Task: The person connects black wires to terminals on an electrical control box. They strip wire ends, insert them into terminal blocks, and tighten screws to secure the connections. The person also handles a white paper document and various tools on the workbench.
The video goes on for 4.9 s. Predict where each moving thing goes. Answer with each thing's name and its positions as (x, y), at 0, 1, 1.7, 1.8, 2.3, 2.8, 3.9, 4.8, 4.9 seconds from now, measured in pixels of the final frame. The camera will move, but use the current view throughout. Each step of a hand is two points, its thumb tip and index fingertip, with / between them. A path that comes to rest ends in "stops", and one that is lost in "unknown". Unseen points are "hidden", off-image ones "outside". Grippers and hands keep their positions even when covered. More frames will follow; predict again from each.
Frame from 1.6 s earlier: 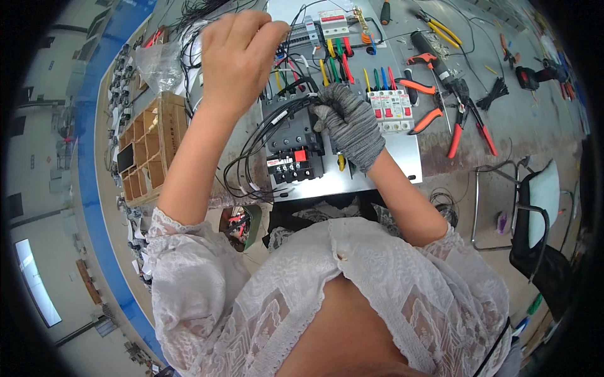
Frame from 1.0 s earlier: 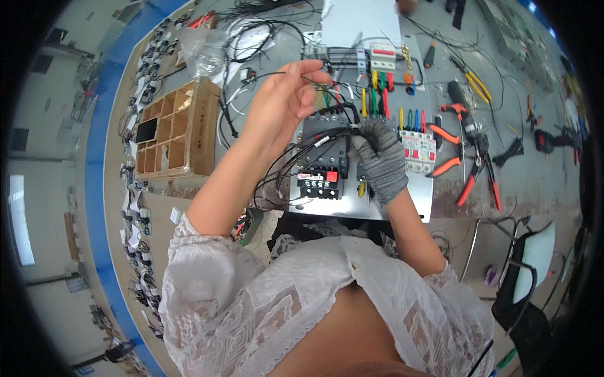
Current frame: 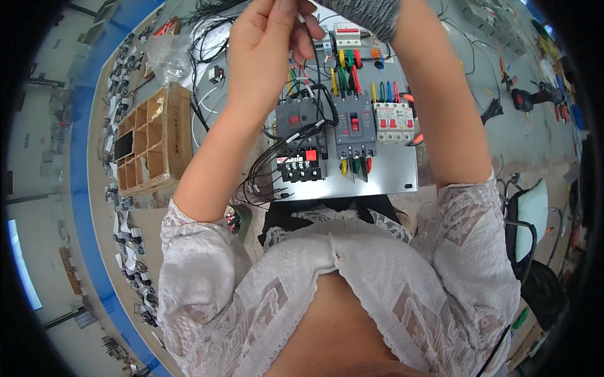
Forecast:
bundle of black wires with white labels: (288, 139) (294, 125) (301, 123) (301, 123) (299, 130) (290, 122) (296, 112) (303, 102) (306, 103)
left hand: (289, 1)/(307, 17) (314, 93)/(314, 91) (326, 104)/(327, 100) (328, 103)/(328, 101) (328, 107)/(322, 104) (311, 94)/(308, 105) (295, 115)/(296, 110) (301, 102)/(303, 99) (303, 103)/(305, 98)
right hand: outside (330, 118)/(330, 102) (331, 119)/(332, 108) (330, 119)/(331, 108) (327, 119)/(324, 109) (322, 119)/(324, 107) (320, 116)/(322, 106) (320, 111)/(320, 106) (321, 111)/(322, 107)

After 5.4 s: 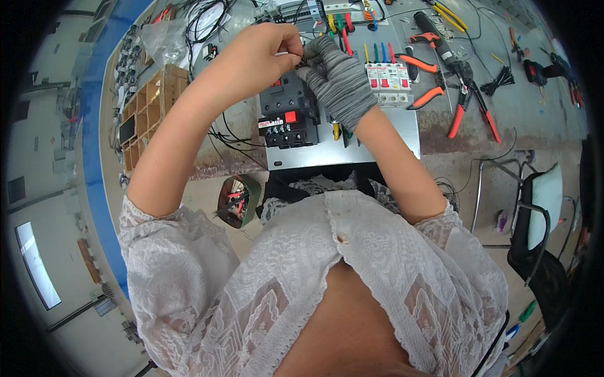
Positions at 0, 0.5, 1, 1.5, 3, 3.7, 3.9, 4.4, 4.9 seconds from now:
bundle of black wires with white labels: (295, 59) (274, 68) (291, 81) (268, 72) (255, 88) (256, 88) (259, 84) (260, 90) (259, 98)
left hand: (293, 60)/(292, 54) (291, 50)/(302, 46) (299, 64)/(300, 50) (306, 62)/(307, 53) (314, 54)/(309, 52) (316, 55)/(313, 45) (315, 55)/(312, 44) (248, 77)/(250, 71) (256, 152)/(255, 155)
right hand: (303, 70)/(308, 51) (312, 62)/(315, 48) (313, 69)/(319, 52) (322, 66)/(325, 57) (248, 158)/(245, 153) (246, 160)/(246, 155) (248, 161)/(250, 154) (260, 160)/(258, 149) (267, 167)/(261, 151)

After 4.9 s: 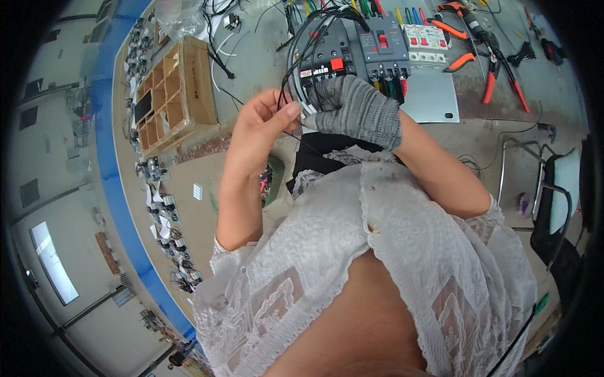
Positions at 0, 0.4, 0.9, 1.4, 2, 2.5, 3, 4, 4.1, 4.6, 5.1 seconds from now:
bundle of black wires with white labels: (297, 49) (301, 45) (302, 46) (293, 43) (293, 41) (304, 42) (303, 38) (308, 44) (307, 44) (313, 40) (307, 34)
left hand: (296, 105)/(293, 110) (293, 104)/(292, 109) (291, 100)/(295, 103) (279, 93)/(282, 96) (279, 94)/(284, 96) (287, 93)/(294, 94) (282, 92)/(289, 94) (293, 90)/(297, 91) (297, 94)/(297, 96) (292, 95)/(290, 100) (284, 59)/(297, 61)
right hand: (308, 123)/(299, 107) (312, 118)/(313, 114) (313, 122)/(319, 115) (326, 125)/(322, 110) (321, 121)/(331, 111) (321, 122)/(336, 111) (329, 118)/(338, 108) (329, 97)/(313, 90) (319, 98)/(306, 87) (309, 86)/(309, 82) (314, 76)/(313, 70)

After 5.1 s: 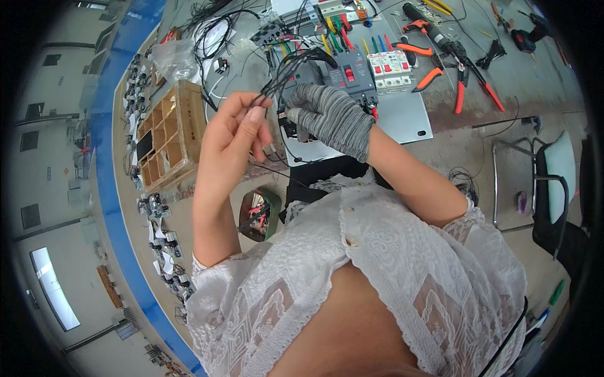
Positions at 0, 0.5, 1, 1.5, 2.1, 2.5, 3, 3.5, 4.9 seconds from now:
bundle of black wires with white labels: (278, 80) (277, 81) (275, 83) (268, 102) (273, 86) (274, 82) (280, 77) stops
left hand: (259, 106)/(271, 106) (273, 69)/(275, 76) (261, 43)/(260, 40) (280, 72)/(278, 88) (267, 58)/(284, 62) (257, 59)/(278, 58) (263, 56)/(280, 53) (264, 57)/(281, 53) (314, 61)/(322, 57)
right hand: (289, 116)/(289, 110) (280, 94)/(277, 96) (281, 85)/(281, 88) (285, 75)/(281, 84) (268, 132)/(268, 133) (281, 141)/(280, 129) (295, 125)/(290, 129) (300, 122)/(292, 129) (361, 167)/(359, 161)

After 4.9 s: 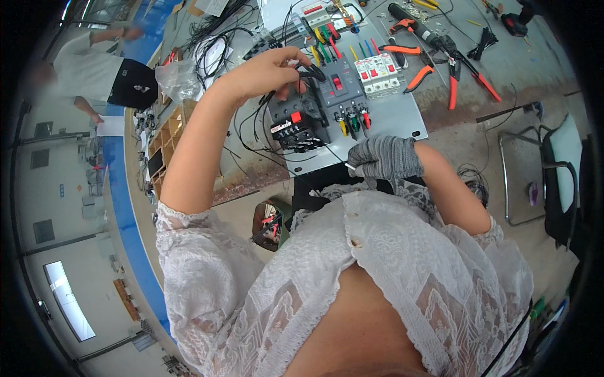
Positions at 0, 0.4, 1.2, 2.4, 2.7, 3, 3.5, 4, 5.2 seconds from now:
bundle of black wires with white labels: (272, 94) (270, 100) (301, 83) (299, 86) (301, 88) (292, 101) (290, 92) (296, 81) (346, 65)
left hand: (300, 75)/(308, 70) (302, 72)/(302, 74) (297, 79)/(305, 78) (292, 84)/(296, 80) (290, 85)/(297, 81) (291, 95)/(298, 83) (301, 68)/(290, 67) (287, 42)/(281, 32) (303, 82)/(301, 82)
right hand: (356, 172)/(355, 166) (356, 178)/(353, 165) (309, 84)/(302, 88) (308, 91)/(308, 90) (310, 95)/(308, 87) (312, 94)/(311, 84) (311, 90)/(313, 75) (308, 76)/(306, 67) (312, 73)/(312, 70)

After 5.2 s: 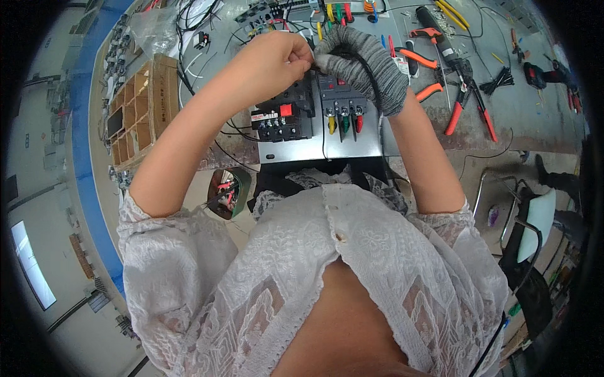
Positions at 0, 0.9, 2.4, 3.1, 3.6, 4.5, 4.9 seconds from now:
bundle of black wires with white labels: (359, 60) (311, 116) (286, 89) (286, 18) (276, 18) (261, 48) (230, 53)
left hand: (302, 65)/(299, 64) (302, 52)/(301, 54) (299, 45)/(293, 37) (253, 11)/(268, 3) (258, 6)/outside (315, 55)/(315, 49) (291, 52)/(290, 53)
right hand: (317, 59)/(317, 54) (313, 74)/(312, 65) (316, 55)/(315, 43) (309, 65)/(309, 53) (303, 56)/(310, 48) (321, 43)/(321, 50) (303, 83)/(304, 75)

